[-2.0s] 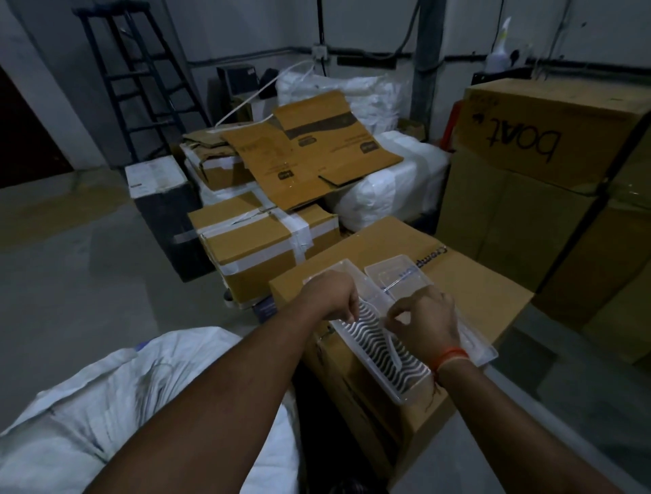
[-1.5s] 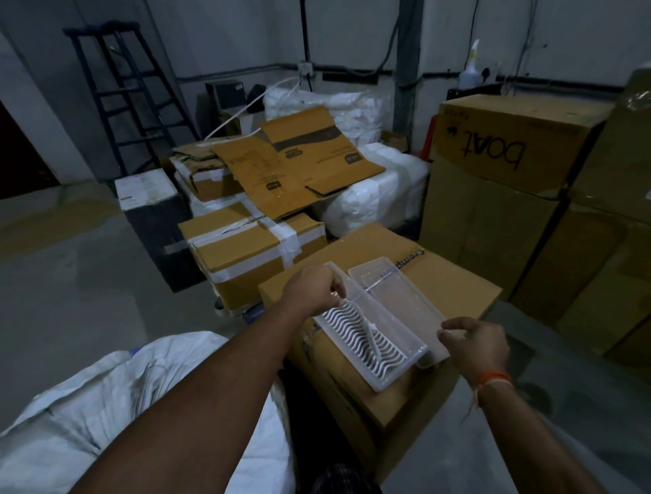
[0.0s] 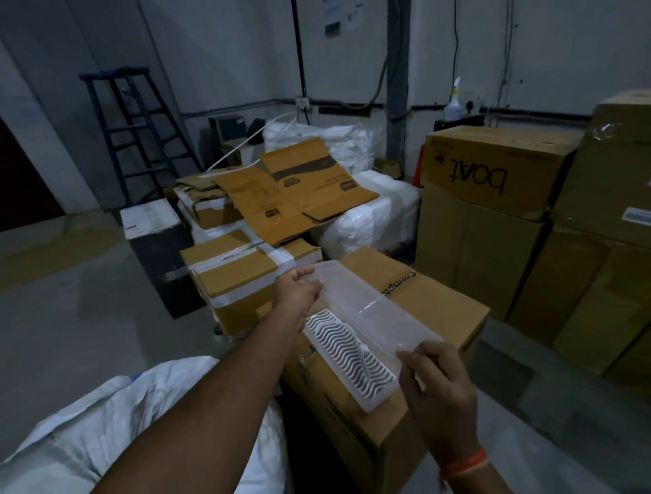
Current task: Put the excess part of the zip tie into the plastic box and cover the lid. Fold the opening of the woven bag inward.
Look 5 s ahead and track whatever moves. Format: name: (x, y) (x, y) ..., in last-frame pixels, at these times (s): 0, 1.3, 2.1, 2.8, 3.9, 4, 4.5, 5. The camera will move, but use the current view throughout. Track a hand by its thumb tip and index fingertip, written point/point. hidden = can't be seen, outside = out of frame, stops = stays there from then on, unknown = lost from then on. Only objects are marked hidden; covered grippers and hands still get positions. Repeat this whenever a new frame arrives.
translucent plastic box lid: (370, 312) (353, 341) (352, 346) (352, 349) (352, 343) (352, 344) (354, 324) (354, 324)
left hand: (321, 282)/(314, 272) (313, 311)/(292, 295) (301, 322)/(293, 301) (311, 299)/(315, 286) (323, 335)/(314, 327) (323, 340)/(316, 330) (304, 347)/(298, 336) (104, 466)/(98, 455)
right hand: (407, 360)/(405, 359) (364, 381)/(374, 366) (375, 393)/(375, 390) (407, 364)/(408, 357) (367, 327)/(357, 322) (367, 329)/(358, 323) (351, 327)/(348, 317) (169, 438)/(158, 434)

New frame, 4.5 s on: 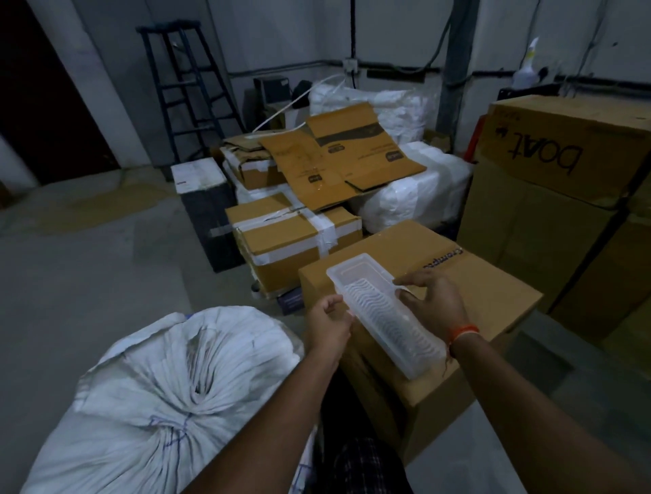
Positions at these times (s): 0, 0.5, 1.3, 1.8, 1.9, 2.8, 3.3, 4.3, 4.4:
white woven bag: (183, 407) (183, 407) (174, 429) (180, 411) (180, 412) (178, 448) (193, 457) stops
left hand: (348, 307)/(343, 296) (174, 381)/(170, 372) (82, 356)/(79, 353) (102, 353)/(105, 353) (107, 361)/(101, 361) outside outside outside outside
right hand: (398, 293)/(395, 284) (229, 367)/(221, 362) (137, 339)/(135, 337) (128, 334)/(127, 334) (130, 342)/(130, 338) (203, 471)/(206, 448) outside (250, 474)/(241, 449) (244, 482)/(227, 463)

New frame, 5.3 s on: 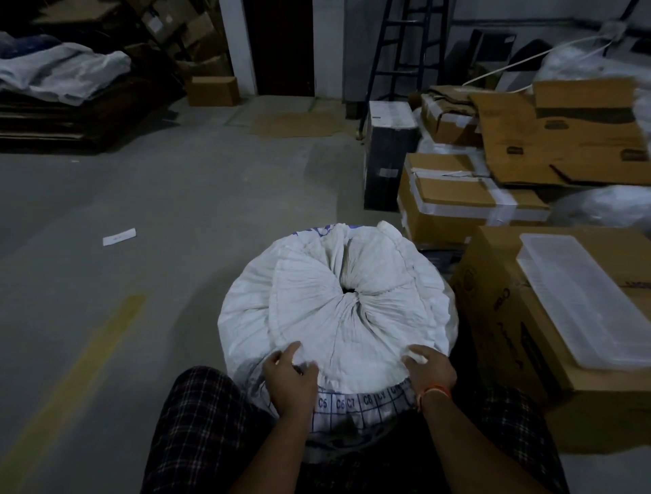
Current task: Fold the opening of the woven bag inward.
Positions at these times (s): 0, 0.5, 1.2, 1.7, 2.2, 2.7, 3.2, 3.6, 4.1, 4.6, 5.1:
white woven bag: (339, 324) (335, 321) (339, 324) (337, 313) (349, 298) (345, 297) (339, 296) (338, 312) (338, 319) (348, 324) (349, 322)
left hand: (313, 365)/(301, 346) (296, 315)/(293, 304) (271, 359)/(271, 345) (309, 274)/(305, 262) (312, 254)/(315, 248) (290, 262)/(298, 256) (266, 266)/(270, 255) (270, 341)/(301, 302) (295, 358)/(320, 328) (367, 448)/(363, 432) (359, 293)/(366, 285)
right hand: (402, 358)/(405, 351) (402, 314)/(400, 297) (436, 353)/(432, 343) (406, 279)/(408, 275) (400, 259)/(390, 248) (384, 246)/(375, 241) (381, 245)/(378, 235) (344, 384)/(333, 335) (399, 362)/(375, 356) (458, 351)/(433, 347) (413, 295)/(403, 287)

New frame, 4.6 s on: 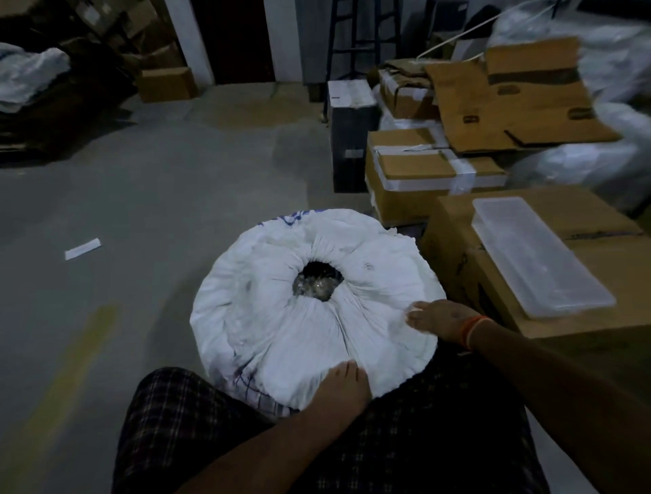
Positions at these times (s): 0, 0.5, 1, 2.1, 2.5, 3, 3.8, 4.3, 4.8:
white woven bag: (317, 308) (315, 305) (315, 292) (306, 269) (306, 290) (306, 300) (309, 317) (310, 312) (311, 310)
left hand: (345, 421)/(341, 407) (320, 275)/(327, 267) (272, 253)/(269, 249) (234, 251)/(238, 244) (286, 356)/(290, 291) (281, 353)/(292, 310) (297, 417)/(301, 357) (247, 304)/(241, 297) (249, 299)/(250, 285)
right hand: (423, 319)/(401, 318) (375, 271)/(365, 265) (356, 238)/(354, 234) (342, 207)/(341, 200) (314, 341)/(311, 283) (343, 360)/(319, 315) (352, 408)/(336, 361) (384, 278)/(385, 276) (386, 286)/(381, 272)

